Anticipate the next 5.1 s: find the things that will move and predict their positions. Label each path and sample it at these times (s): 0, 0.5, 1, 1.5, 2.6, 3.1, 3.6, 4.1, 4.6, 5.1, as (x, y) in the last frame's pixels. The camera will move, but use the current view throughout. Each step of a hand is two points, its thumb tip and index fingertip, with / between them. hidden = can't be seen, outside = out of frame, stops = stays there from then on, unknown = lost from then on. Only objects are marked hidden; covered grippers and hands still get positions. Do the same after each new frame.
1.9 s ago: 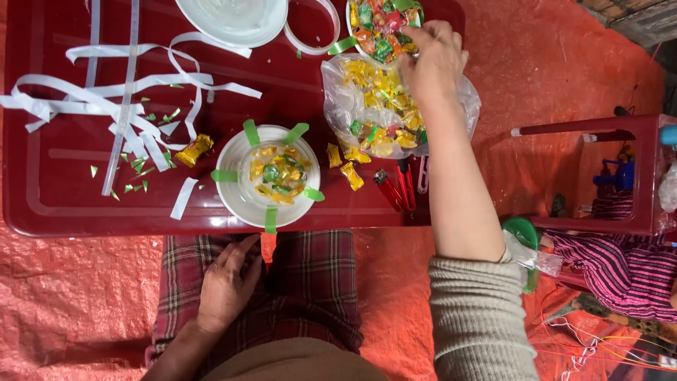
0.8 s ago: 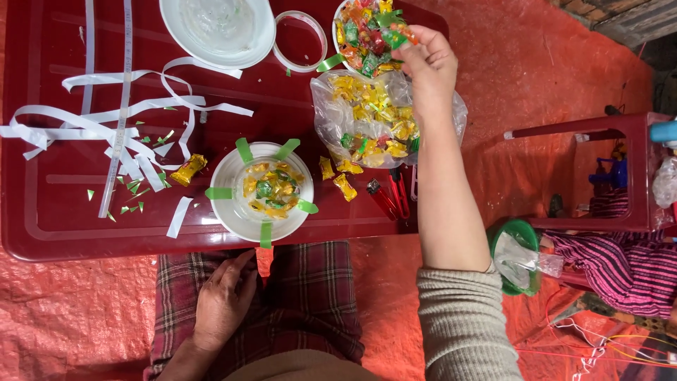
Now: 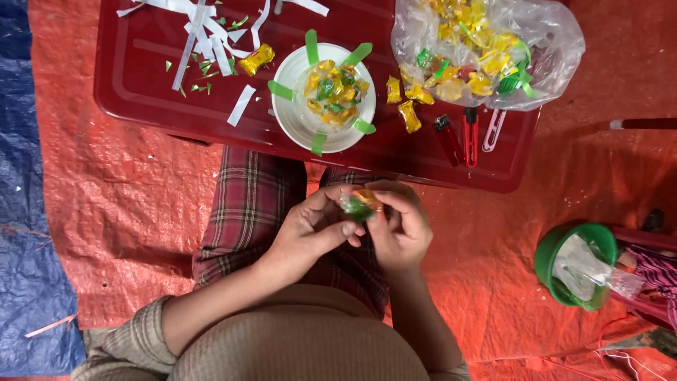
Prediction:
green wrapped candy: (357, 210) (323, 207) (326, 208) (330, 207) (322, 205) (301, 186) (305, 172) (314, 190) (315, 210) (303, 188)
orange wrapped candy: (366, 198) (337, 204) (340, 205) (341, 200) (510, 67) hidden hidden hidden hidden hidden
left hand: (351, 228)/(356, 190) (331, 214)/(332, 192) (325, 215)/(331, 192) (325, 212)/(327, 190) (314, 210)/(326, 188) (294, 190)/(298, 167) (300, 177)/(300, 155) (315, 204)/(315, 174) (320, 225)/(321, 195) (303, 201)/(301, 174)
right hand: (370, 213)/(376, 196) (340, 218)/(345, 203) (341, 215)/(346, 197) (344, 213)/(341, 194) (504, 82)/(519, 62) unknown

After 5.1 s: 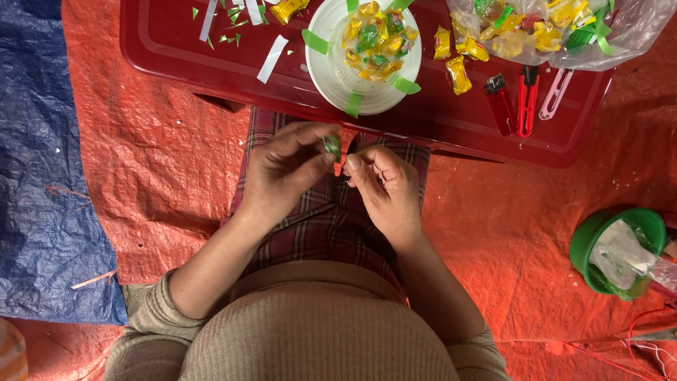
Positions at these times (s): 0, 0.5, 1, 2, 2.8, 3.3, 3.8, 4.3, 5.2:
green wrapped candy: (332, 145) (320, 91) (323, 79) (332, 113) (345, 126) (342, 122) (341, 122) (332, 115) (319, 101)
left hand: (332, 159)/(331, 129) (320, 106)/(316, 76) (321, 96)/(320, 65) (326, 122)/(326, 93) (338, 142)/(343, 110) (338, 136)/(338, 106) (337, 132)/(336, 112) (337, 128)/(333, 98) (324, 116)/(320, 89)
right hand: (350, 158)/(346, 165) (370, 158)/(372, 142) (385, 149)/(407, 116) (356, 136)/(369, 102) (359, 134)/(357, 129) (350, 133)/(355, 128) (342, 135)/(349, 130) (338, 132)/(348, 128) (404, 104)/(420, 86)

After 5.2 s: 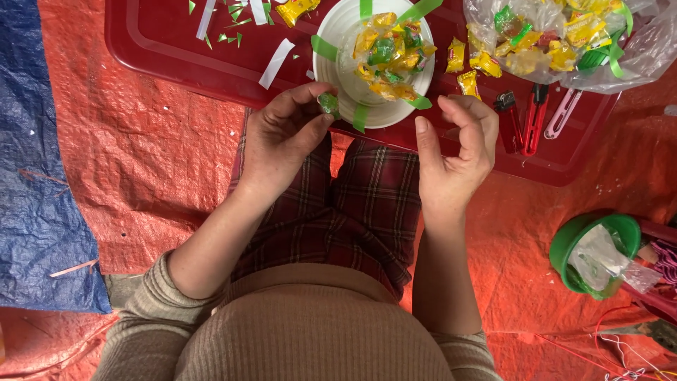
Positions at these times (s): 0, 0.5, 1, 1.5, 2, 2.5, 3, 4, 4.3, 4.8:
green wrapped candy: (328, 103) (386, 150) (448, 167) (468, 149) (464, 119) (468, 105) (459, 92) (450, 92) stops
left hand: (332, 120)/(329, 89) (375, 159)/(367, 135) (407, 162)/(413, 155) (399, 122)/(403, 109) (395, 105)/(408, 89) (394, 106)/(402, 94) (397, 106)/(397, 103) (405, 111)/(402, 109) (404, 104)/(416, 87) (413, 101)/(431, 68)
right hand: (420, 111)/(440, 94) (395, 165)/(395, 152) (431, 168)/(432, 159) (435, 154)/(451, 144) (428, 120)/(437, 116) (433, 101)/(439, 103) (430, 92)/(434, 90) (427, 100)/(428, 92) (425, 109)/(431, 93) (418, 111)/(427, 92)

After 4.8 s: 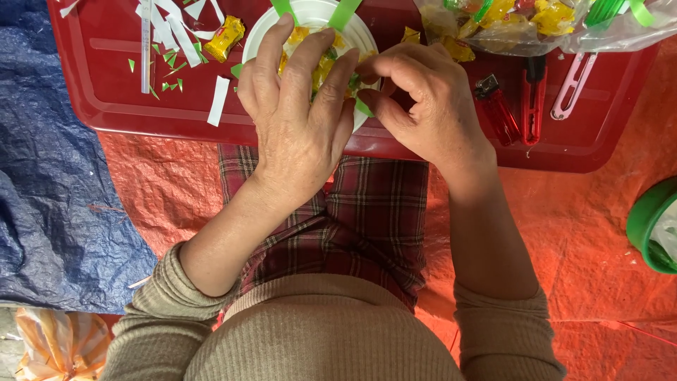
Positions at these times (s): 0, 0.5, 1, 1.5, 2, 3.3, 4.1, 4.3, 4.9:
yellow wrapped candy: (367, 58) (367, 58) (367, 58) (367, 58) (362, 57) (342, 62) (333, 59) stops
left hand: (353, 86)/(354, 46) (364, 78)/(354, 67) (357, 93)/(352, 66) (359, 98)/(346, 61) (353, 97)/(342, 68) (348, 105)/(329, 53) (347, 103)/(305, 38) (348, 108)/(296, 38) (222, 53)/(207, 14)
right hand: (368, 95)/(362, 74) (366, 98)/(376, 77) (365, 101)/(374, 78) (373, 60)/(355, 49) (384, 56)/(371, 47) (350, 78)/(356, 44) (349, 112)/(342, 54) (347, 116)/(342, 57) (331, 117)/(335, 63)

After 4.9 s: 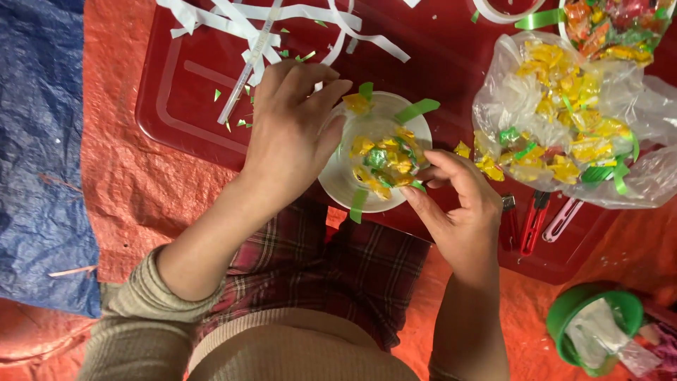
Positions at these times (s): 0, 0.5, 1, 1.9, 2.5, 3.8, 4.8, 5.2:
yellow wrapped candy: (357, 104) (355, 112) (370, 133) (358, 139) (363, 136) (364, 136) (373, 120) (372, 116)
left hand: (340, 116)/(347, 87) (339, 113)/(343, 98) (348, 132)/(348, 122) (331, 157)/(369, 131) (349, 141)/(366, 135) (343, 146)/(374, 128) (331, 141)/(377, 111) (328, 145)/(371, 107)
right hand: (405, 190)/(428, 155) (401, 192)/(422, 156) (400, 197)/(421, 159) (398, 193)/(420, 156) (397, 191)/(416, 154) (392, 186)/(411, 154) (392, 183)/(419, 143) (392, 185)/(419, 145)

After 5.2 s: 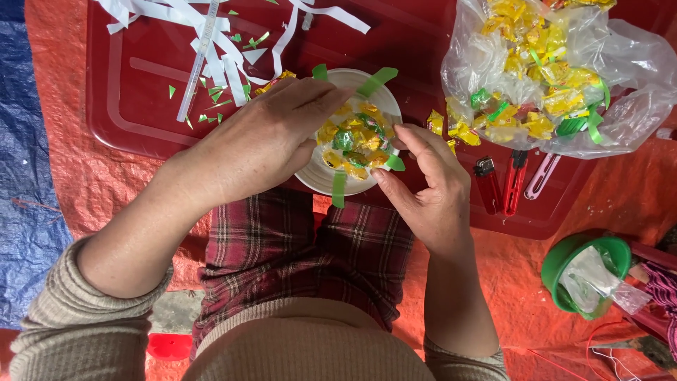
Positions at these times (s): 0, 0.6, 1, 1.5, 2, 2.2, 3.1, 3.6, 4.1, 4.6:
yellow wrapped candy: (344, 109) (358, 113) (358, 113) (358, 113) (358, 113) (358, 113) (338, 99) (342, 106) (339, 104) (337, 102)
left hand: (303, 141)/(342, 94) (303, 153)/(346, 97) (306, 155)/(347, 103) (317, 155)/(358, 97) (311, 158)/(347, 81) (301, 159)/(341, 90) (325, 106)/(348, 87) (333, 109)/(356, 92) (329, 115)/(361, 85) (303, 117)/(355, 73)

